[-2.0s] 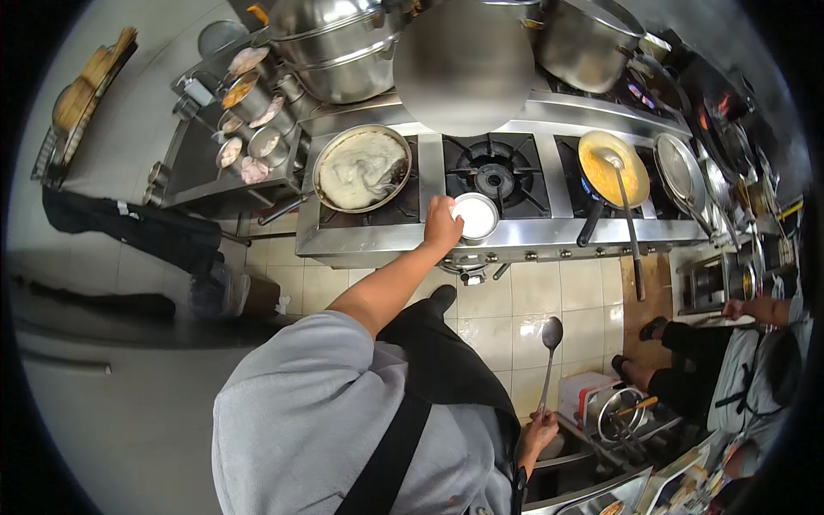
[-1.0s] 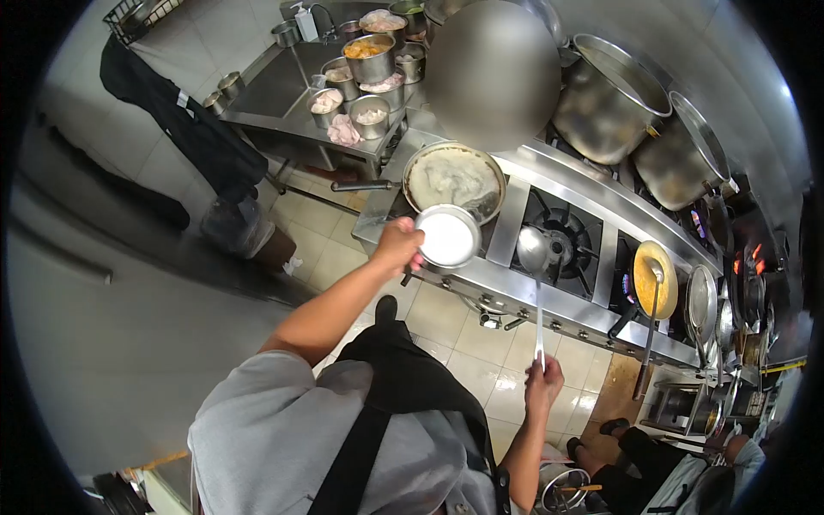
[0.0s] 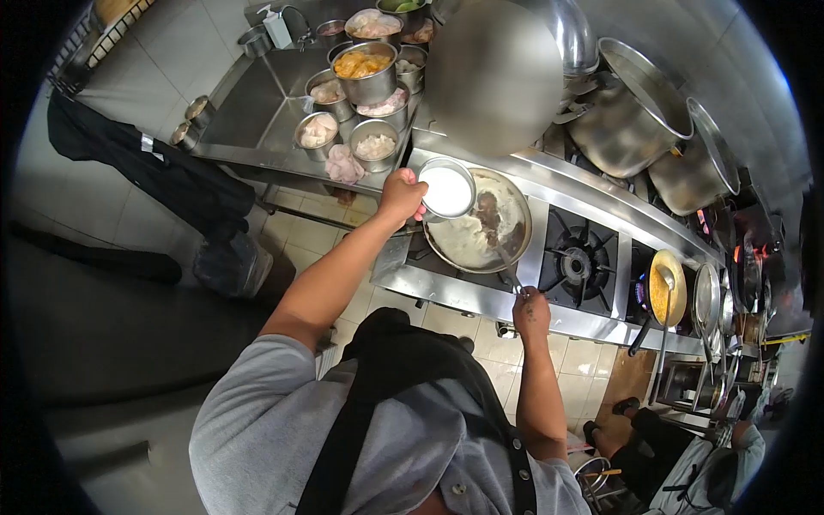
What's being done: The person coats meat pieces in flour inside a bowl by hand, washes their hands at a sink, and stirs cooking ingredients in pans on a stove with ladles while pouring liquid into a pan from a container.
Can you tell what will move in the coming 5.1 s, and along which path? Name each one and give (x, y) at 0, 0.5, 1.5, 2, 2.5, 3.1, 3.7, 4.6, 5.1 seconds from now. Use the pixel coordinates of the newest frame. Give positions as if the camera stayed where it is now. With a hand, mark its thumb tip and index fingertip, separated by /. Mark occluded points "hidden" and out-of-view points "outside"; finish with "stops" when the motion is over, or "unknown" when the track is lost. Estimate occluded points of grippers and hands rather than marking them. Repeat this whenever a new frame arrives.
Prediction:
small steel cup of white liquid: (445, 189) (461, 181) (465, 182) (468, 180) (471, 180) stops
left hand: (425, 186)/(416, 186) (441, 176)/(433, 176) (446, 173)/(437, 171) (448, 168)/(440, 166) (452, 168)/(443, 168) (451, 168)/(444, 167) (456, 166)/(446, 165) stops
right hand: (523, 295)/(525, 295) (531, 293)/(532, 293) (534, 289)/(533, 289) (537, 287)/(537, 290) (539, 288)/(540, 291) (542, 288)/(541, 291) (540, 286)/(539, 287) stops

